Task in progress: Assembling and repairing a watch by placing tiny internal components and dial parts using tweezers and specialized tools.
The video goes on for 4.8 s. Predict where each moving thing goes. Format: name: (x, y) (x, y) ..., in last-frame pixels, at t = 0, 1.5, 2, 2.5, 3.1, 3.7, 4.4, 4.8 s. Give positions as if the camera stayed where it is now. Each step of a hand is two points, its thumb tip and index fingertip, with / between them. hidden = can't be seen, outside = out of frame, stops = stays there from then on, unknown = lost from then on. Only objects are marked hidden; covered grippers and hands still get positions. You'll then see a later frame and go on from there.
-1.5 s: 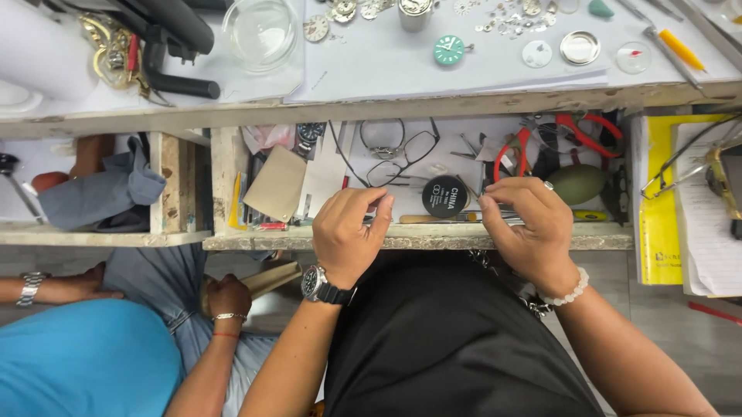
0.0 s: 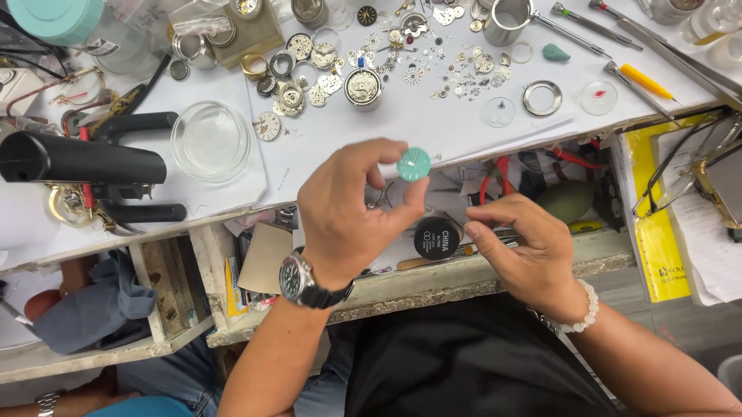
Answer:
turquoise watch dial: (413, 164) (380, 140) stops
metal tweezers: (675, 57) (698, 68) (627, 159) (555, 251) (505, 261) (483, 203) (347, 198) (370, 189)
left hand: (419, 167)/(396, 153) (355, 191)/(346, 189) (372, 202)/(356, 222) (461, 330)/(435, 247) (386, 287)/(367, 286) (329, 256)/(342, 258) (309, 228)/(299, 220) (311, 229)/(301, 221)
right hand: (469, 224)/(471, 213) (735, 52)/outside unknown

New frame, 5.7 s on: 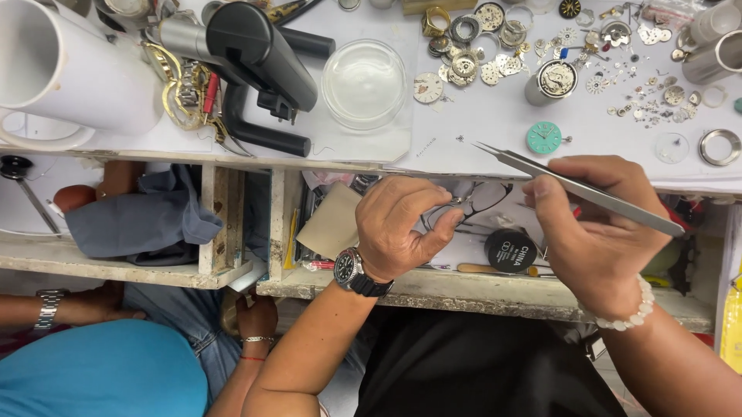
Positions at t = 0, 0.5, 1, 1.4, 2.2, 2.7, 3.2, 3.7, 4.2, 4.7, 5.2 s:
metal tweezers: (582, 190) (568, 186) (578, 179) (571, 179) outside (631, 237) (586, 187) (552, 193) (482, 320) (495, 281) (582, 198)
small clear plastic container with hinged lid: hidden hidden hidden hidden hidden hidden (579, 6) (403, 234) (430, 253) (449, 273) (427, 267)
left hand: (458, 209)/(444, 198) (458, 204)/(445, 193) (456, 202)/(445, 192) (457, 201)/(443, 192) outside unknown
right hand: (545, 170)/(562, 167) (539, 171)/(545, 164) (544, 170)/(553, 158) (540, 168)/(544, 159) outside (594, 209)/(604, 201) (561, 174)/(572, 164) (530, 182)/(538, 175) (449, 282)/(448, 263) (451, 265)/(451, 226) (560, 185)/(510, 168)

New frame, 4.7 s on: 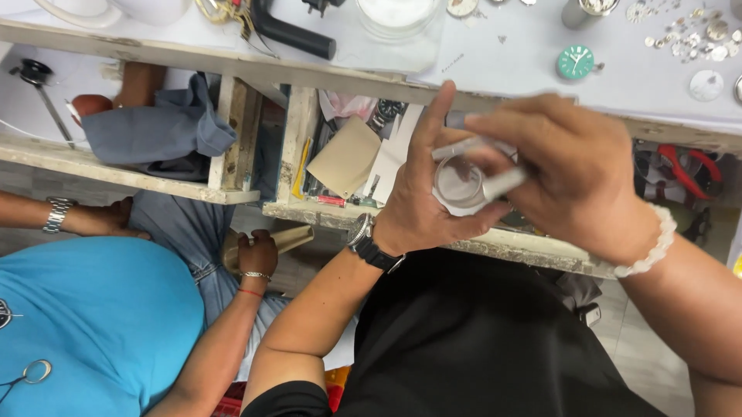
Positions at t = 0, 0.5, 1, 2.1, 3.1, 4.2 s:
metal tweezers: (510, 180) (612, 85) (570, 120) (498, 209) (506, 215) (590, 231)
small clear plastic container with hinged lid: (461, 183) (440, 179) (431, 165) (440, 159) (450, 163) (485, 161)
tiny metal watch part: (502, 38) (502, 38) (502, 38) (432, 138) (446, 143) hidden
left hand: (502, 207)/(440, 92) (474, 199)/(407, 106) (466, 188)/(392, 100) (478, 189)/(409, 95) (482, 189)/(420, 94) (513, 185)/(448, 80)
right hand: (468, 161)/(472, 123) (593, 64)/(541, 64) (560, 102)/(556, 95) (487, 199)/(476, 191) (499, 205)/(480, 191) (570, 221)/(559, 207)

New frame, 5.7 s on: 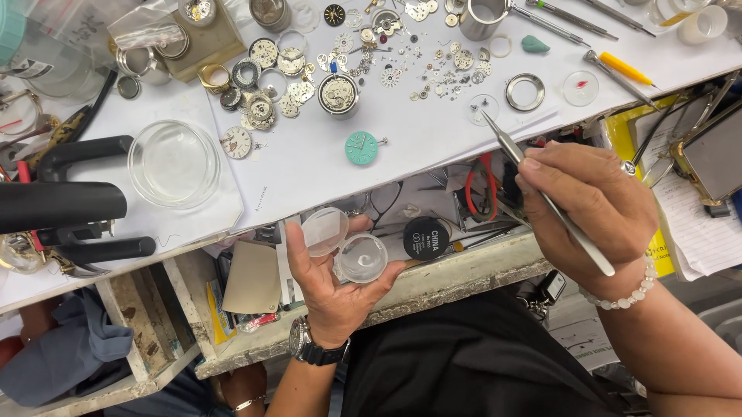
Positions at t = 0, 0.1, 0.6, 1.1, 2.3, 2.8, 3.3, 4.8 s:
metal tweezers: (547, 193) (551, 188) (492, 231) (368, 237) (321, 210) (438, 193) (439, 210) (320, 213)
small clear plastic container with hinged lid: (362, 258) (362, 259) (343, 262) (308, 274) (310, 274) (312, 274) (321, 274) (299, 269)
tiny metal watch part: (257, 146) (257, 146) (257, 146) (257, 146) (257, 146) (360, 200) (358, 220) (249, 156)
left hand: (401, 269)/(295, 226) (401, 268)/(294, 226) (390, 268)/(271, 230) (358, 274)/(233, 245) (361, 279)/(247, 242) (365, 274)/(237, 246) (372, 273)/(243, 244) (353, 267)/(227, 250)
right hand: (525, 172)/(527, 170) (527, 167)/(531, 166) (463, 222)/(476, 202) (352, 222)/(340, 222) (318, 197)/(297, 200) (436, 199)/(428, 187) (439, 217)/(431, 205) (313, 195)/(294, 200)

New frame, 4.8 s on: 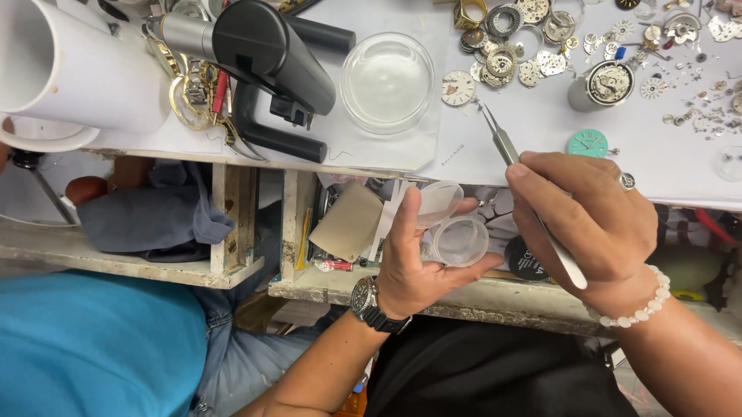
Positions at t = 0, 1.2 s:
metal tweezers: (533, 198) (521, 188)
right hand: (528, 176)/(516, 173) (510, 165)/(501, 161)

